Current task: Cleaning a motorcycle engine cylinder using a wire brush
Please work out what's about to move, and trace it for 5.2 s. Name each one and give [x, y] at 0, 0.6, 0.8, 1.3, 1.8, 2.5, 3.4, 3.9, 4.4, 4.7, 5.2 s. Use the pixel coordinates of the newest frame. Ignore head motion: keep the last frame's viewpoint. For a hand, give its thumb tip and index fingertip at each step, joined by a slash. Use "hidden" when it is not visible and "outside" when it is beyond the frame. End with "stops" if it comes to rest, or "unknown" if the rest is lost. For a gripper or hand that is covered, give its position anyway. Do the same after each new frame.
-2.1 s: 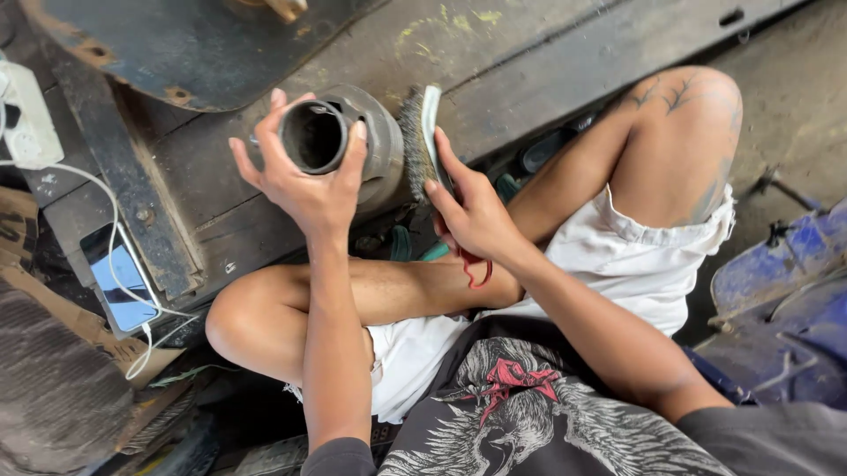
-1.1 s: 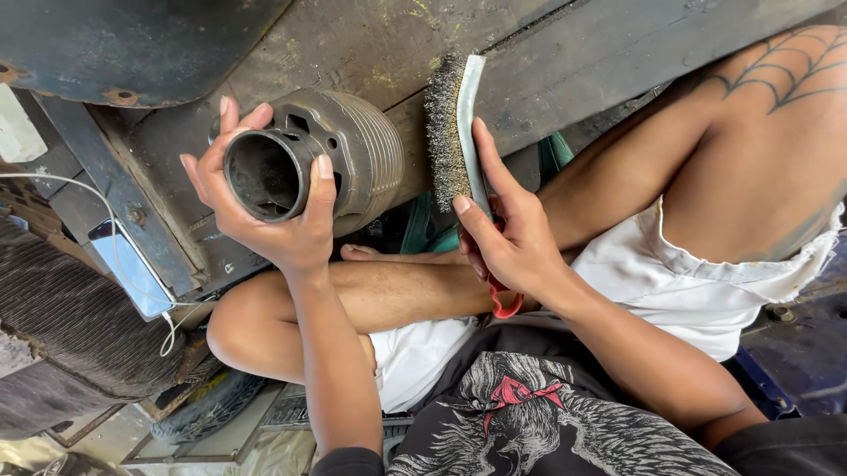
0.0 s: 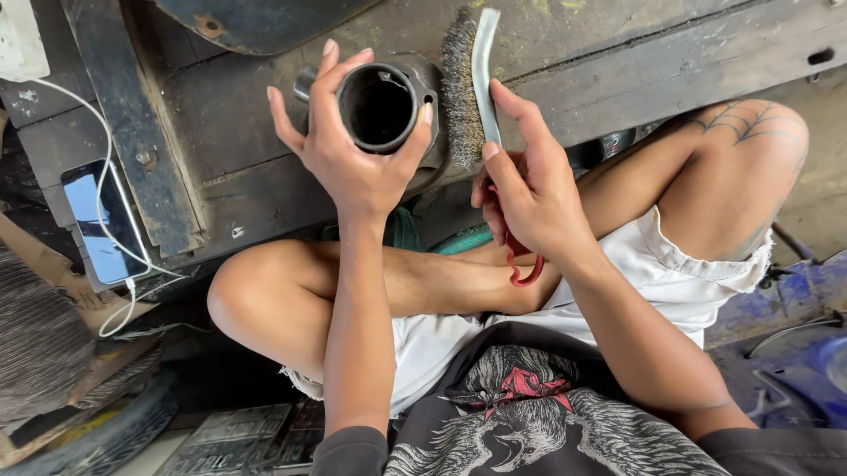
grey metal engine cylinder: [384, 116] [386, 124] [386, 123] [385, 121] [381, 121] [383, 123] [364, 152] [374, 141] stops
wire brush with red handle: [488, 139] [487, 191] [488, 199] [477, 190] [476, 178] [473, 168] [452, 120] [459, 130] [441, 97] [478, 168] [468, 169]
left hand: [425, 106]/[361, 70] [420, 109]/[356, 81] [420, 111]/[357, 82] [421, 108]/[355, 80] [419, 107]/[355, 77] [421, 111]/[354, 80] [403, 165]/[329, 140] [433, 190]/[332, 112] [430, 188]/[334, 106] stops
right hand: [491, 144]/[489, 88] [485, 199]/[497, 148] [488, 211]/[492, 159] [476, 216]/[475, 147] [477, 187]/[472, 133] [471, 187]/[463, 129] [455, 144]/[438, 83] [467, 153]/[451, 98] [457, 114]/[428, 77] [494, 204]/[467, 145] [489, 211]/[458, 146]

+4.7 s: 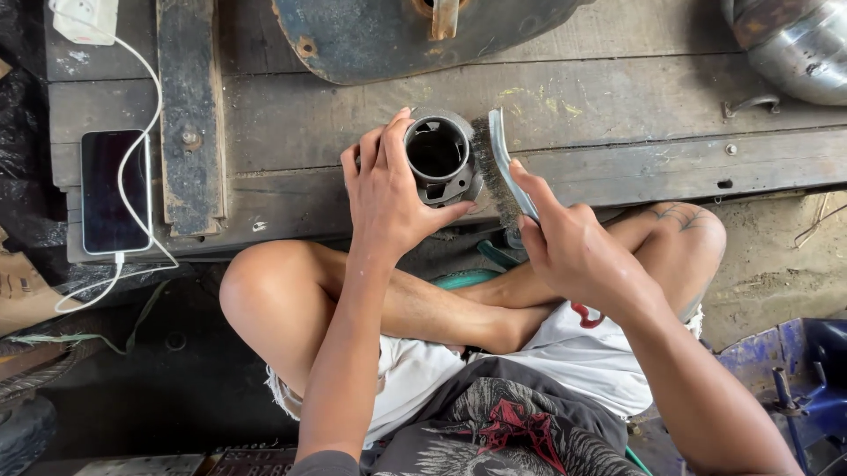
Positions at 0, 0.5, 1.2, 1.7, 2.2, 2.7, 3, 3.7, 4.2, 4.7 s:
grey metal engine cylinder: [438, 160] [435, 159] [438, 160] [435, 159] [435, 159] [436, 160] [435, 160] [435, 158] [420, 167] [420, 167]
wire brush with red handle: [519, 198] [515, 196] [526, 199] [487, 133] [481, 123] [493, 134] [504, 195] [487, 143] [496, 178] [505, 190]
left hand: [467, 212]/[413, 124] [465, 209]/[410, 123] [465, 214]/[413, 123] [471, 207]/[410, 122] [473, 210]/[408, 120] [474, 208]/[404, 122] [474, 206]/[406, 127] [474, 206]/[401, 126] [285, 176]/[192, 135] [203, 226]/[97, 227]
right hand: [529, 228]/[511, 179] [528, 232]/[507, 177] [535, 227]/[523, 185] [501, 160]/[479, 107] [497, 144]/[473, 95] [501, 150]/[486, 109] [505, 216]/[498, 162] [496, 161]/[484, 110] [503, 204]/[492, 149] [509, 211]/[500, 157]

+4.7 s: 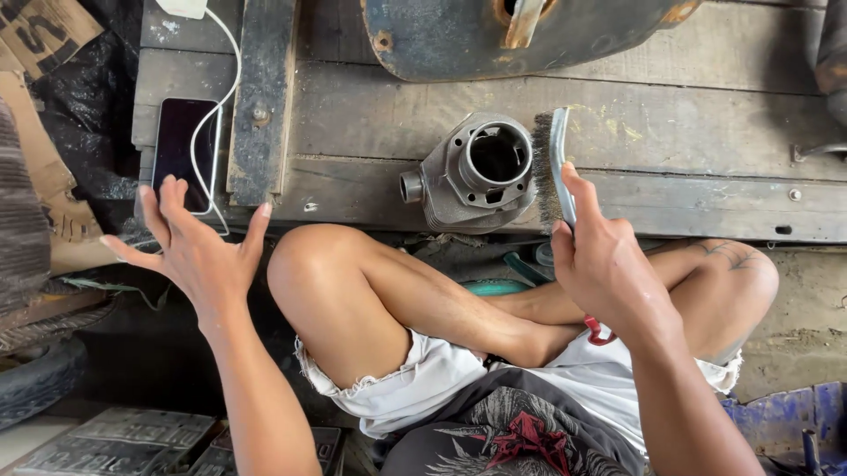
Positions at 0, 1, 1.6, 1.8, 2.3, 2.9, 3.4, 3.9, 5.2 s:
grey metal engine cylinder: [480, 172] [502, 165] [503, 164] [507, 167] [503, 163] [504, 165] [509, 165] [509, 159] [513, 159]
wire brush with red handle: [564, 205] [569, 181] [571, 223] [564, 162] [562, 186] [547, 176] [552, 191] [566, 185] [578, 190]
left hand: [265, 201]/[171, 189] [533, 167]/[511, 106] [526, 168]/[515, 117] [520, 175]/[516, 117] [520, 172]/[514, 114] [524, 171]/[514, 116] [526, 176]/[507, 120] [527, 172]/[505, 120] [536, 163]/[514, 116]
right hand: [565, 227]/[562, 172] [565, 199]/[565, 146] [571, 247]/[570, 190] [572, 180]/[559, 142] [562, 210]/[559, 156] [558, 205]/[552, 151] [553, 218]/[557, 164] [570, 209]/[564, 158] [578, 205]/[577, 164]

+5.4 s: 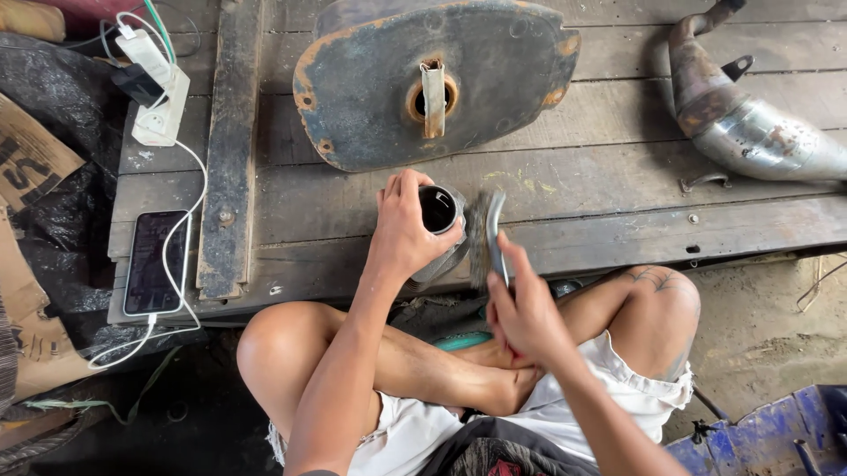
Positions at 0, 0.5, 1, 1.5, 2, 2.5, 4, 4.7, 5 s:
grey metal engine cylinder: [437, 226] [424, 238] [422, 239] [422, 240] stops
wire brush with red handle: [495, 263] [487, 262] [483, 263] [483, 256] [589, 253] [584, 263] [582, 266] [571, 284] [572, 281]
left hand: [456, 223]/[428, 191] [448, 248]/[413, 204] [444, 229]/[406, 210] [442, 230]/[406, 211] [511, 291]/[485, 271] [515, 322]/[506, 324] [494, 321]/[478, 329] [501, 328]/[458, 325] [502, 326]/[461, 325]
right hand: [494, 282]/[494, 241] [487, 276]/[489, 239] [483, 282]/[480, 242] [482, 272]/[480, 230] [587, 258]/[578, 240] [581, 271]/[587, 243] [733, 243]/[723, 181] [659, 235]/[638, 183] [800, 227]/[769, 190]

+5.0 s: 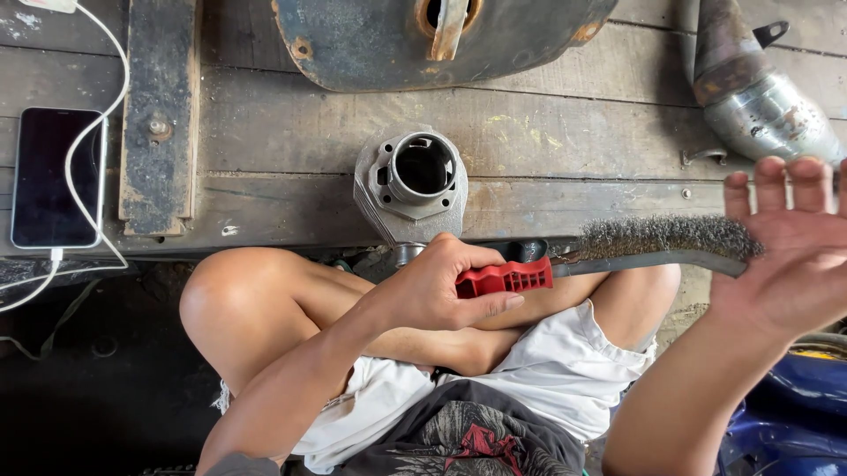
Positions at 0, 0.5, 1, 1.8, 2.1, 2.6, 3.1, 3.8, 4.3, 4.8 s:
wire brush with red handle: [609, 259] [602, 267] [589, 286] [678, 216] [608, 195] [617, 187] [628, 173] [514, 229] [487, 224] [489, 218]
left hand: [518, 301]/[470, 295] [514, 309]/[474, 303] [512, 317]/[468, 308] [532, 277]/[511, 229] [517, 320]/[503, 296] [514, 327]/[499, 309] [517, 310]/[512, 291] [454, 187]/[445, 164] [462, 180]/[433, 135] [463, 177]/[438, 137]
right hand: outside/[836, 180] outside/[688, 154] [750, 251]/[620, 224] [694, 223]/[684, 220] [613, 198]/[608, 209] [610, 194]/[614, 205] [624, 188]/[627, 188] [524, 238]/[537, 195] [495, 243]/[491, 195] [497, 240]/[494, 193]

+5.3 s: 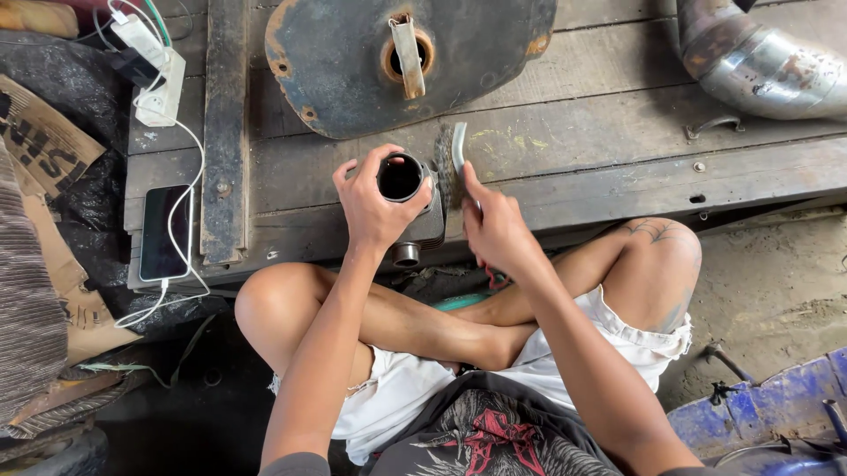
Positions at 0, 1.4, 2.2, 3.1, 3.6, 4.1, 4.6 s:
grey metal engine cylinder: [404, 197] [407, 193] [408, 186] [411, 188] stops
wire brush with red handle: [461, 194] [474, 242] [478, 236] [471, 253] [486, 234] [474, 222] [474, 239]
left hand: [430, 182]/[403, 154] [431, 176]/[400, 151] [425, 163]/[392, 142] [426, 163]/[390, 141] [427, 186]/[394, 151] [422, 181]/[398, 147] [424, 181]/[393, 153]
right hand: [470, 206]/[464, 171] [484, 258]/[477, 220] [479, 244]/[481, 205] [469, 264]/[481, 222] [488, 256]/[497, 198] [507, 247]/[487, 207] [475, 244]/[489, 201]

